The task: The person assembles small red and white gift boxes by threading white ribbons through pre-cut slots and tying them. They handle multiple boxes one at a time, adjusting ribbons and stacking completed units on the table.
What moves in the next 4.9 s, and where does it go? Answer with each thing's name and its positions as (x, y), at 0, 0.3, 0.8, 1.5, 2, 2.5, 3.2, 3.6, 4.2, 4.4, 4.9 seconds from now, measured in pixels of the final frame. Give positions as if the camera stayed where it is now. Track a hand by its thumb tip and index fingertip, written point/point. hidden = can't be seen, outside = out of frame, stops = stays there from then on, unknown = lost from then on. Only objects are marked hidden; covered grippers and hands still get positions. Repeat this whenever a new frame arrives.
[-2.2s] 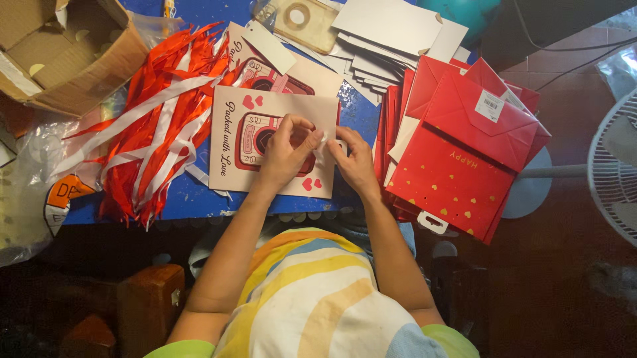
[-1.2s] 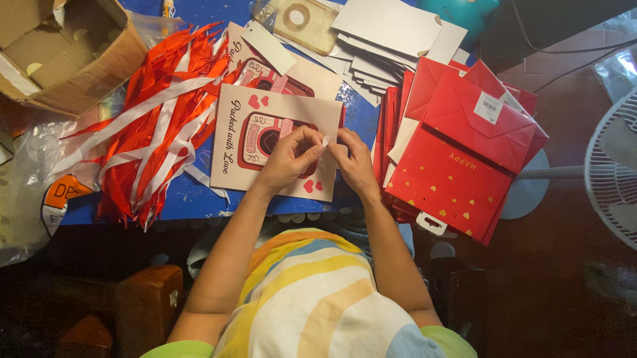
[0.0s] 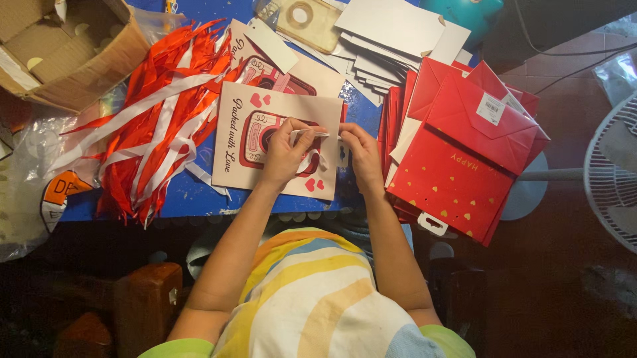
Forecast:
white ribbon handle: (315, 149) (314, 149) (314, 149) (300, 152) (299, 144) (296, 145) (287, 159) (320, 160) (311, 158) (306, 154) (307, 161)
left hand: (314, 127)/(314, 128) (306, 121)/(309, 125) (312, 123)/(312, 122) (306, 131)/(304, 123) (312, 139)/(309, 135) (312, 134)/(310, 134) (283, 127)/(270, 110) (316, 173)/(316, 147) (306, 156)/(301, 148) (301, 151)/(299, 144) (302, 161)/(297, 154)
right hand: (343, 131)/(331, 128) (341, 131)/(331, 128) (337, 130)/(329, 133) (314, 145)/(312, 133) (323, 136)/(318, 135) (330, 129)/(326, 127) (352, 135)/(334, 128) (354, 147)/(344, 130) (328, 171)/(323, 161) (314, 168)/(314, 151) (321, 167)/(319, 158)

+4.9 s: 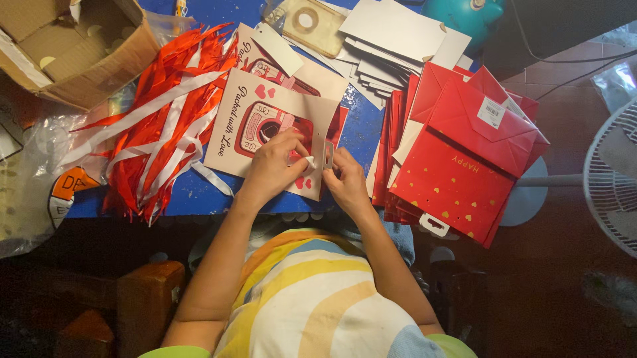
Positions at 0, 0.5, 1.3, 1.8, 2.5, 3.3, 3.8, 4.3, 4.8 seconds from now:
left hand: (305, 161)/(300, 154) (327, 174)/(306, 157) (312, 164)/(306, 163) (314, 165)/(307, 163) (316, 165)/(307, 163) (319, 169)/(311, 163) (317, 179)/(309, 164) stops

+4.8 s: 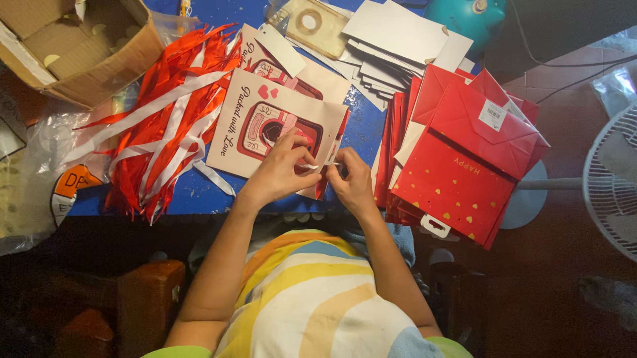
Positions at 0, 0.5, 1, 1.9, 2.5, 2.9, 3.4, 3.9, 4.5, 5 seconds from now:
white ribbon handle: (311, 167) (311, 167) (314, 169) (308, 167) (310, 168) (313, 169) (312, 169) (314, 168) (316, 168) (333, 200)
right hand: (330, 165)/(333, 161) (324, 168)/(326, 161) (332, 168)/(335, 165) (319, 169)/(326, 163) (325, 168)/(329, 159) (328, 169)/(330, 156) (325, 170)/(325, 154) stops

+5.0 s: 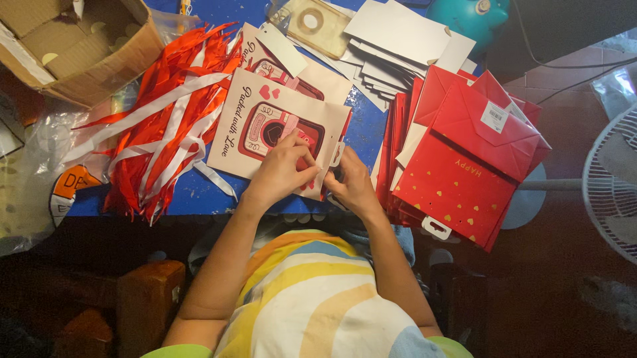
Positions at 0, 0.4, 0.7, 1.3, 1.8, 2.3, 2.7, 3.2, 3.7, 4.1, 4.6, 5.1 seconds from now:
white ribbon handle: (334, 201) (337, 201) (337, 202) (336, 200) (336, 200) (338, 191) (339, 182) (267, 148) (60, 152) hidden hidden hidden
left hand: (316, 171)/(311, 165) (320, 166)/(314, 161) (321, 166)/(316, 162) (320, 166)/(314, 162) (321, 167)/(318, 163) (329, 172)/(314, 165) (329, 168)/(321, 159) (236, 140)/(242, 134) (99, 174)/(57, 168) (292, 173)/(287, 152) (296, 187)/(301, 145) (224, 159)/(219, 145)
right hand: (328, 172)/(324, 153) (329, 170)/(329, 154) (330, 169)/(329, 153) (328, 169)/(331, 163) (329, 169)/(332, 162) (332, 173)/(332, 166) (342, 163)/(342, 153) (297, 159)/(294, 150) (254, 98)/(249, 72) (340, 145)/(355, 117) (325, 153)/(336, 123) (353, 151)/(382, 111)

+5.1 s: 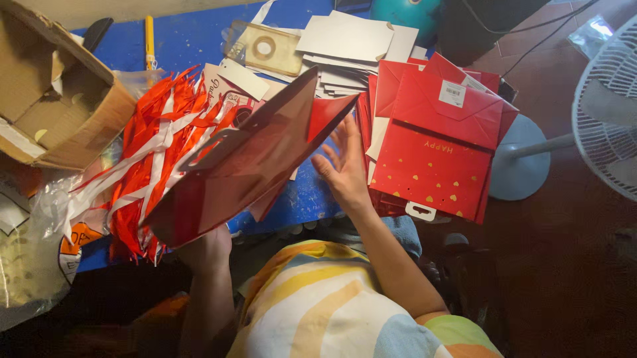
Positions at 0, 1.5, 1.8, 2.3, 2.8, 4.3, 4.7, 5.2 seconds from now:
cream camera-print gift bag: (254, 159) (448, 145) stops
cream camera-print gift bag: (239, 97) (256, 122) (256, 119) (269, 138) (271, 143) (261, 146) stops
white ribbon handle: hidden hidden (294, 164) (307, 159) (310, 166) (301, 153) (305, 156) (308, 154)
left hand: (203, 189)/(195, 177) (311, 158)/(300, 136) (304, 136)/(294, 130) (306, 160)/(305, 158) (255, 92)/(265, 70) (316, 147)/(303, 146) (306, 150)/(302, 151) (312, 163)/(309, 164)
right hand: (320, 155)/(341, 113) (374, 146)/(380, 120) (301, 185)/(298, 158) (315, 154)/(317, 137) (320, 151)/(315, 144) (320, 136)/(308, 131) (311, 142)/(305, 138) (310, 143)/(305, 140)

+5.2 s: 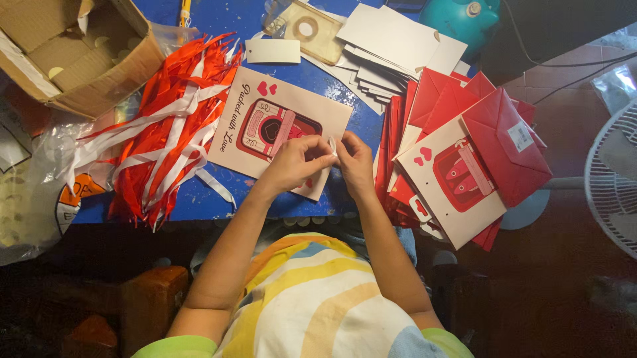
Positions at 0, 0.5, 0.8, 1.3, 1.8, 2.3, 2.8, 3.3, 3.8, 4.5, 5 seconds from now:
white ribbon handle: (332, 149) (334, 162) (327, 162) (323, 152) (318, 163) (316, 168) (313, 157) (320, 154) (319, 162) (321, 150) (313, 157)
left hand: (334, 158)/(329, 159) (330, 138)/(317, 146) (327, 141)/(321, 144) (323, 135)/(323, 137) (321, 137)/(318, 124) (323, 142)/(321, 137) (312, 126)/(313, 126) (328, 141)/(325, 129) (326, 141)/(325, 136) (332, 139)/(325, 127) (325, 135)/(319, 131)

